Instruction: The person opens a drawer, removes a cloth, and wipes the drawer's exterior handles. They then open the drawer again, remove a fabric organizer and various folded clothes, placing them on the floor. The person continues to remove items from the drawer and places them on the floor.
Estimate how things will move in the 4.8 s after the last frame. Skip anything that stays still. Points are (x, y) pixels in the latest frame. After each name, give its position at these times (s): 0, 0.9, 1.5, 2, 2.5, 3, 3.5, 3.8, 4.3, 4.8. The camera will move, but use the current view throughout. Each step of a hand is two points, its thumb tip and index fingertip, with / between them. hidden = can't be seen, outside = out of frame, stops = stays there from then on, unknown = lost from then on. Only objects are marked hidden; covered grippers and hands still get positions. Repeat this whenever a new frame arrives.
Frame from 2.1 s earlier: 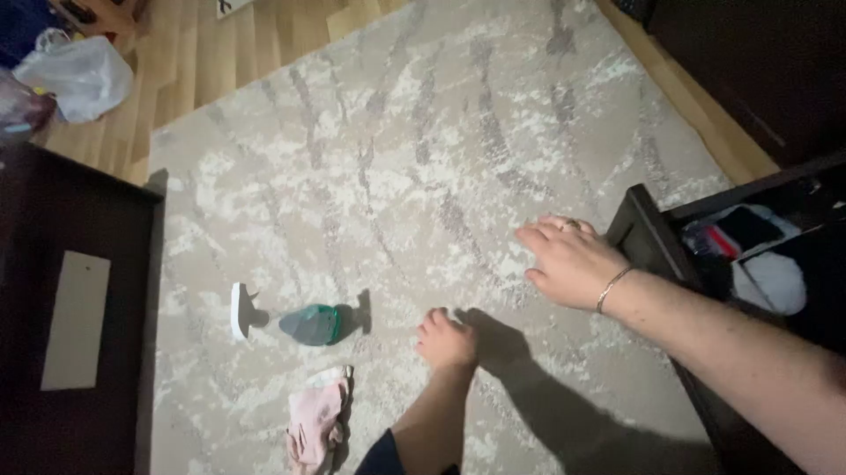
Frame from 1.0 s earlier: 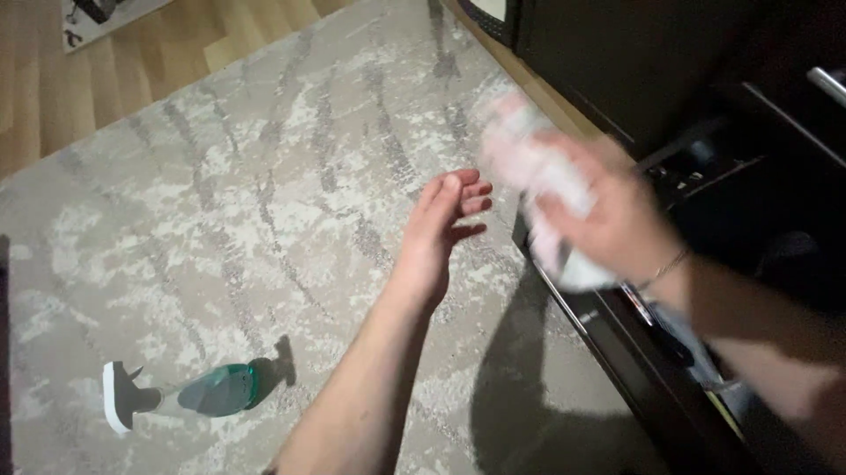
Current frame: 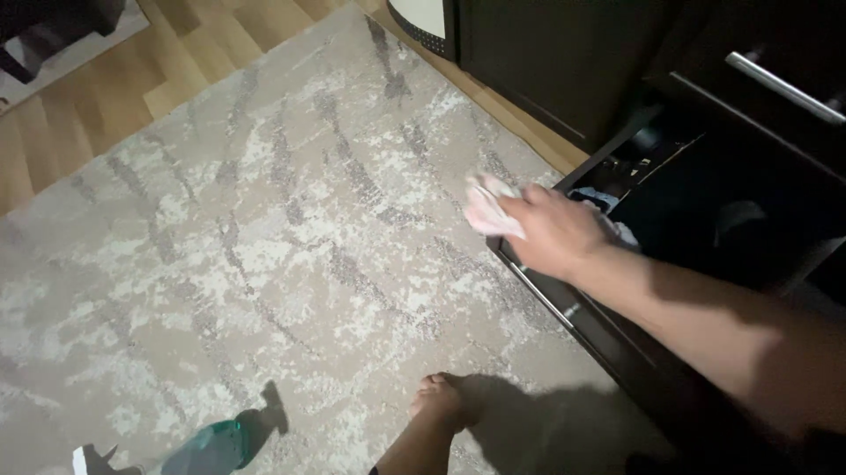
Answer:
pink and white cleaning cloth: (509, 211) (592, 244) (606, 252) (571, 287) (585, 326) (683, 392) outside (754, 464) outside (565, 314)
green spray bottle with white trigger: (188, 457) (188, 457) (188, 457) (188, 457) (188, 457) (295, 458) outside outside outside (412, 418)
left hand: (463, 423)/(434, 380) (480, 416)/(434, 378) (467, 407)/(444, 380) (464, 422)/(443, 398) outside (309, 437)/(318, 400) outside outside outside/(610, 466) (419, 397)/(407, 365)
right hand: (519, 237)/(507, 206) (572, 277)/(555, 234) (578, 280)/(556, 243) (541, 280)/(521, 244) (589, 333)/(572, 289) (643, 354)/(644, 324) (735, 398)/(665, 394) (740, 380)/(677, 357) (747, 398)/(690, 344) (551, 306)/(545, 279)

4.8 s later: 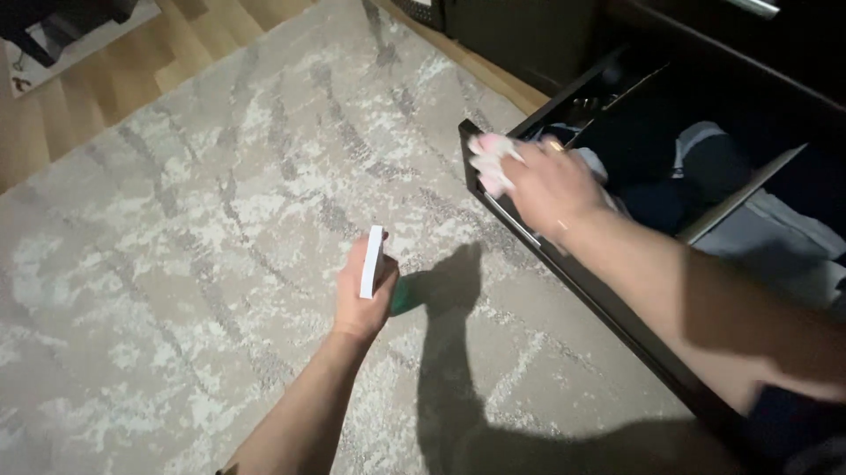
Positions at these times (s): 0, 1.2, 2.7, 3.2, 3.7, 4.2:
pink and white cleaning cloth: (513, 164) (639, 226) outside outside (748, 297) (809, 219)
dark wooden drawer with dividers and silver handles: (654, 317) (654, 317) (654, 317) (654, 317) (683, 323) (738, 258)
left hand: (392, 268)/(383, 238) (561, 256)/(584, 203) (581, 261)/(592, 199) (565, 400)/(531, 337) (543, 407)/(517, 335) (526, 397)/(507, 338)
right hand: (514, 191)/(509, 167) (642, 263)/(634, 229) outside outside (761, 319)/(736, 267) (794, 240)/(770, 202)

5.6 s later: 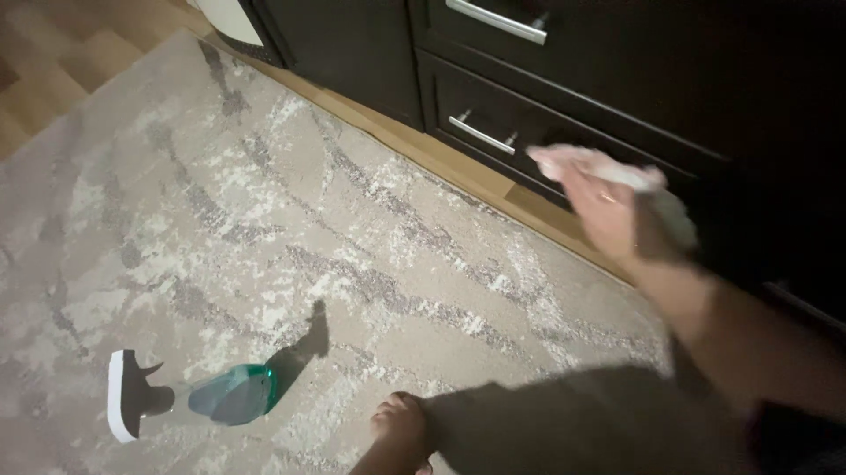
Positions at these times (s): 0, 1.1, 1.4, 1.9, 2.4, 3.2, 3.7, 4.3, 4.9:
pink and white cleaning cloth: (615, 178) (464, 158) (446, 106) (554, 171) (792, 306) (823, 318) outside (583, 226) (652, 270)
left hand: (425, 453)/(397, 401) (445, 395)/(401, 362) (445, 398)/(401, 355) (447, 403)/(404, 358) (439, 396)/(395, 356) (423, 441)/(409, 395) (441, 465)/(410, 398) (420, 442)/(411, 398) (436, 430)/(389, 381)
right hand: (574, 216)/(567, 174) (441, 187)/(437, 174) (433, 149)/(430, 131) (538, 202)/(526, 169) (765, 329)/(765, 330) (802, 357)/(787, 322) outside (606, 219)/(629, 213) (677, 260)/(712, 282)

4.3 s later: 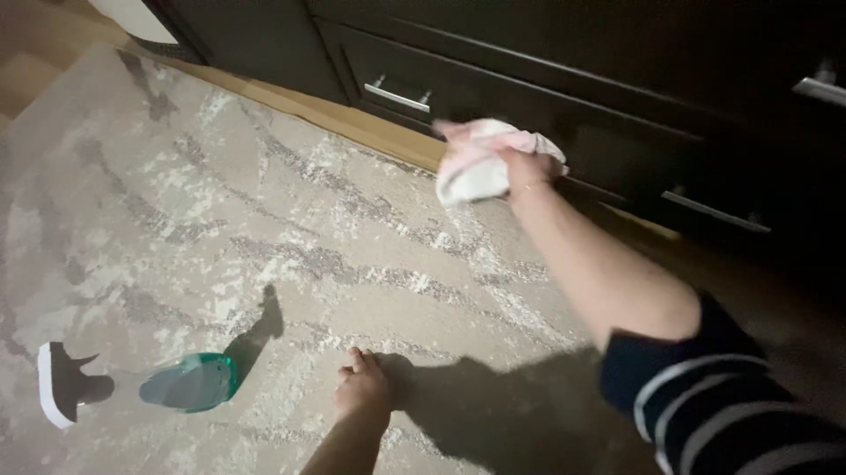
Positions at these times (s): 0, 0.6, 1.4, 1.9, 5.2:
pink and white cleaning cloth: (489, 158) (561, 192) (342, 116) (427, 128) (768, 238)
left hand: (374, 390)/(361, 352) (384, 373)/(337, 339) (386, 382)/(340, 343) (387, 391)/(336, 345) unknown
right hand: (503, 145)/(530, 141) (576, 177)/(613, 194) (366, 89)/(374, 83) (444, 85)/(425, 87) (747, 266)/(769, 195)

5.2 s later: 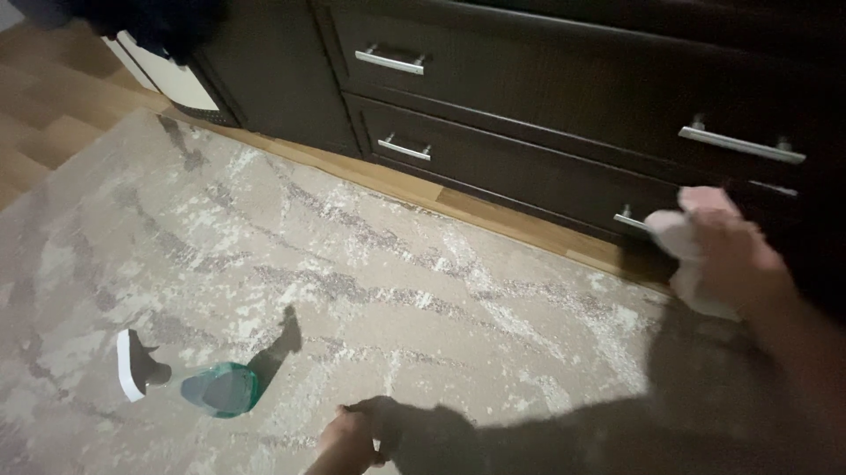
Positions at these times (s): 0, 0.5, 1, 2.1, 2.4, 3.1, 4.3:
pink and white cleaning cloth: (694, 244) (623, 238) (673, 280) (549, 245) (465, 206) (357, 178) (541, 214)
right hand: (685, 271)/(686, 209) (636, 265)/(639, 222) (674, 291)/(687, 258) (558, 259)/(566, 236) (464, 194)/(479, 187) (347, 167)/(358, 153) (552, 194)/(561, 180)

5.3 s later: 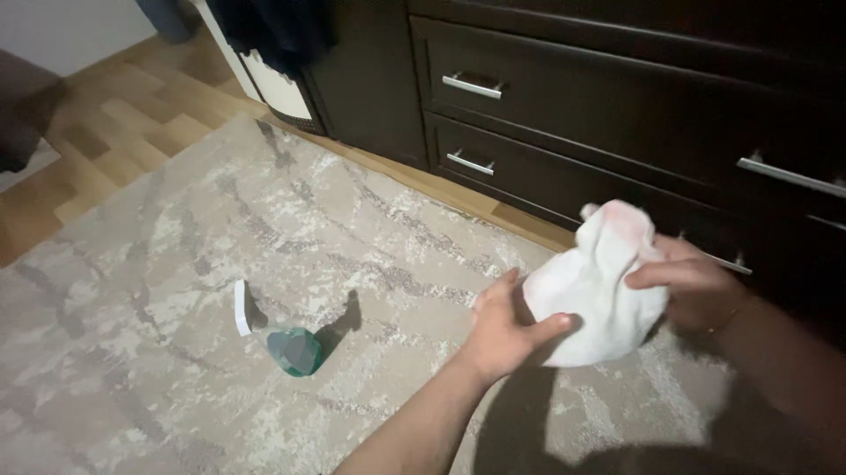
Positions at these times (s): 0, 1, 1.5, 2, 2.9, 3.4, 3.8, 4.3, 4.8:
pink and white cleaning cloth: (598, 288) (540, 287) (545, 291) (522, 283) (522, 278) (482, 275) (389, 227) (347, 250) (347, 250)
left hand: (573, 323)/(519, 274) (501, 276)/(502, 271) (522, 269)/(543, 306) (524, 275)/(523, 259) (522, 251)/(521, 246) (400, 359)/(376, 358) (391, 387)/(366, 369) (395, 389)/(361, 370) (401, 378)/(370, 363)
right hand: (632, 275)/(611, 256) (581, 264)/(581, 244) (547, 296)/(555, 285) (555, 274)/(555, 247) (529, 290)/(519, 260) (487, 281)/(486, 258) (398, 247)/(398, 224) (397, 238)/(391, 215) (681, 172)/(718, 152)

